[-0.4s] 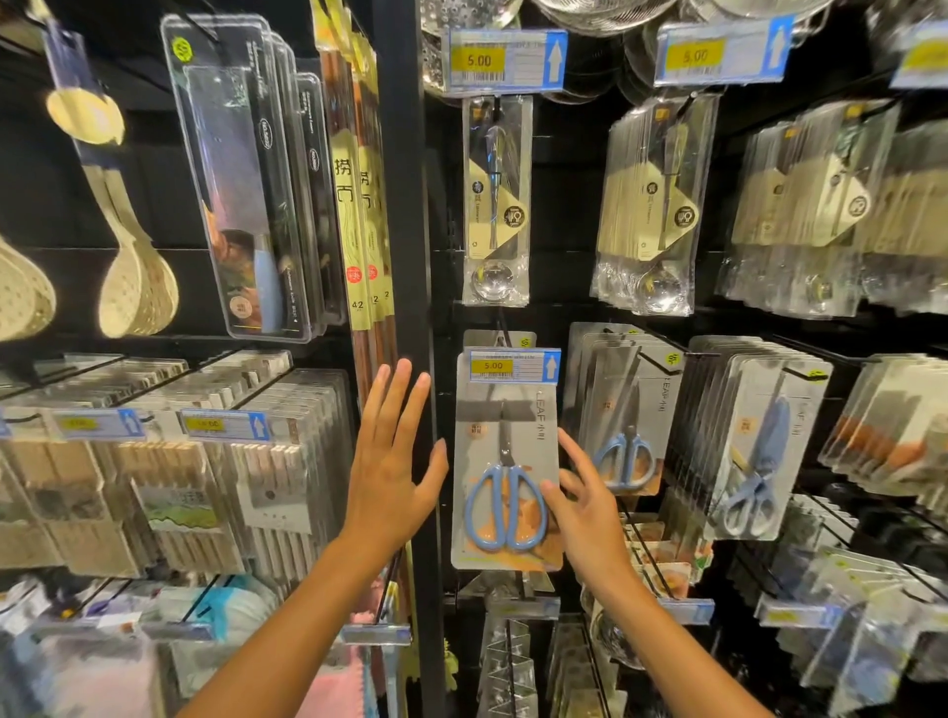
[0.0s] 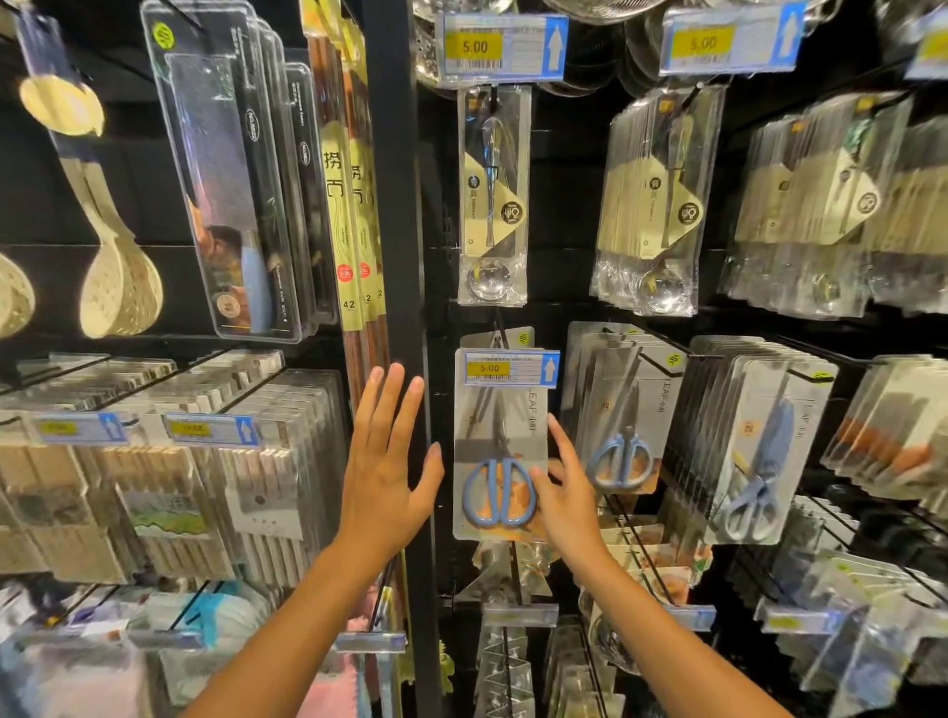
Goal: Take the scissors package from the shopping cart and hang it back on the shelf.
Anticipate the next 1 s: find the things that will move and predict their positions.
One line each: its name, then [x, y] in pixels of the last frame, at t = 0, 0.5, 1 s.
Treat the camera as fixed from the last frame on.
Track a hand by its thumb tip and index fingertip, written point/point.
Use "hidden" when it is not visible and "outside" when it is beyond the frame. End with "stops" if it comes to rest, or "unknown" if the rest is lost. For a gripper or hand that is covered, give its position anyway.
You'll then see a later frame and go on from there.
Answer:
packaged blue-handled scissors: [501, 447] [493, 410] [470, 397]
right hand: [532, 466]/[553, 415] [527, 433]/[541, 391] [530, 458]/[537, 413]

